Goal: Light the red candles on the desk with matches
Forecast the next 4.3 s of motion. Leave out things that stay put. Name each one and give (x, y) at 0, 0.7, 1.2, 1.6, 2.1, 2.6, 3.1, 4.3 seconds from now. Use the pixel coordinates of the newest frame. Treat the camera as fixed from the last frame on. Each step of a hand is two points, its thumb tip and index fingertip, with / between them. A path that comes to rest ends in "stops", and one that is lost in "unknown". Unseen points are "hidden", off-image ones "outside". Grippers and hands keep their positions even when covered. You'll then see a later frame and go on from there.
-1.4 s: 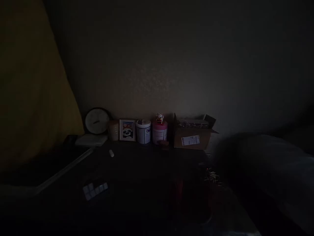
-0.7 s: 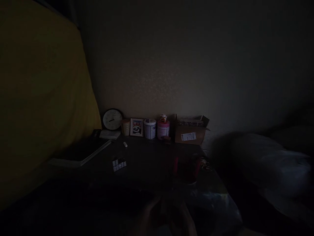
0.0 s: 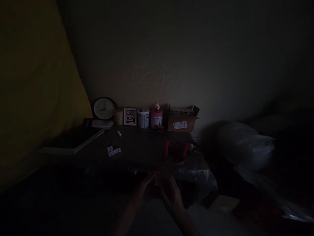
small brown matchbox: (158, 182) (159, 186) (159, 187) (158, 189) (155, 191) (156, 193) (156, 196) (156, 200)
left hand: (155, 173)/(160, 173) (157, 175)/(163, 175) (156, 177)/(163, 179) (157, 179)/(162, 182) (156, 183)/(161, 181) (158, 184)/(163, 182) (160, 186)/(163, 187) (160, 188)/(165, 189)
right hand: (161, 186)/(159, 175) (163, 186)/(161, 175) (168, 178)/(165, 179) (167, 178)/(166, 182) (168, 179)/(167, 183) (167, 182)/(165, 183) (164, 191)/(159, 192) (163, 193)/(159, 190)

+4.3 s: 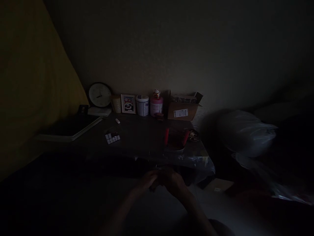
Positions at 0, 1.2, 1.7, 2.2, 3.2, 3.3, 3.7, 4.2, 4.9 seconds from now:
small brown matchbox: (156, 184) (156, 183) (155, 177) (153, 173) (154, 171) (155, 171) (156, 171) (156, 171) (157, 169)
left hand: (160, 173)/(165, 174) (161, 172)/(164, 175) (158, 169)/(162, 168) (154, 164)/(158, 161) (152, 161)/(155, 156) (152, 161)/(156, 156) (153, 161)/(157, 156) (154, 161)/(157, 160) (158, 163)/(160, 159)
right hand: (163, 178)/(158, 175) (161, 174)/(158, 175) (168, 166)/(166, 168) unknown

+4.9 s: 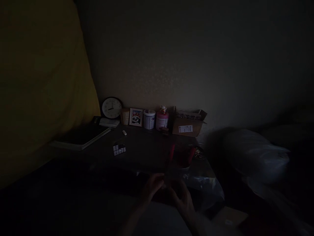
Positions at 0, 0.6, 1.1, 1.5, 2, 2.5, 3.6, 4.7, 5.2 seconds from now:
small brown matchbox: (161, 187) (162, 188) (161, 190) (160, 187) (161, 186) (163, 185) (162, 185) (167, 182) (168, 182)
left hand: (163, 180)/(164, 176) (165, 185)/(165, 179) (165, 186)/(166, 181) (165, 183)/(166, 178) (164, 181)/(166, 176) (166, 182)/(168, 177) (166, 181)/(169, 176) (169, 178)/(170, 174) (169, 179)/(169, 175)
right hand: (170, 187)/(169, 181) (170, 188)/(169, 182) (170, 188)/(169, 182) (179, 181)/(177, 177) (182, 177)/(179, 177) (177, 183)/(173, 182) (177, 185)/(174, 184) (184, 182)/(178, 180) (186, 178)/(183, 173)

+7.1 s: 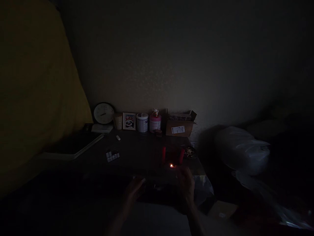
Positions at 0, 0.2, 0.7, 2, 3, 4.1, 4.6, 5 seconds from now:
wooden matchstick: (175, 167) (174, 167) (172, 166) (170, 156) (170, 148) (167, 148) stops
right hand: (177, 170)/(175, 170) (177, 170)/(175, 169) (176, 169)/(175, 168) (174, 159)/(173, 159) (173, 150)/(172, 150) (169, 148)/(168, 149) unknown

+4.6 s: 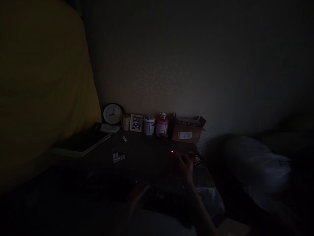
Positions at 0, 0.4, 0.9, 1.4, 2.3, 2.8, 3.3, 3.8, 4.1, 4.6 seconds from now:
small brown matchbox: (143, 188) (143, 189) (143, 188) (143, 189) (143, 189) (143, 189) (151, 192) (160, 195) (166, 196) (160, 197)
wooden matchstick: (175, 154) (175, 154) (175, 154) (175, 153) (175, 153) (199, 152) hidden hidden hidden hidden
left hand: (148, 186)/(146, 185) (147, 186)/(145, 185) (144, 181)/(146, 181) (143, 184)/(145, 181) (149, 186)/(147, 185) (143, 186)/(146, 184) (145, 192)/(144, 188) unknown

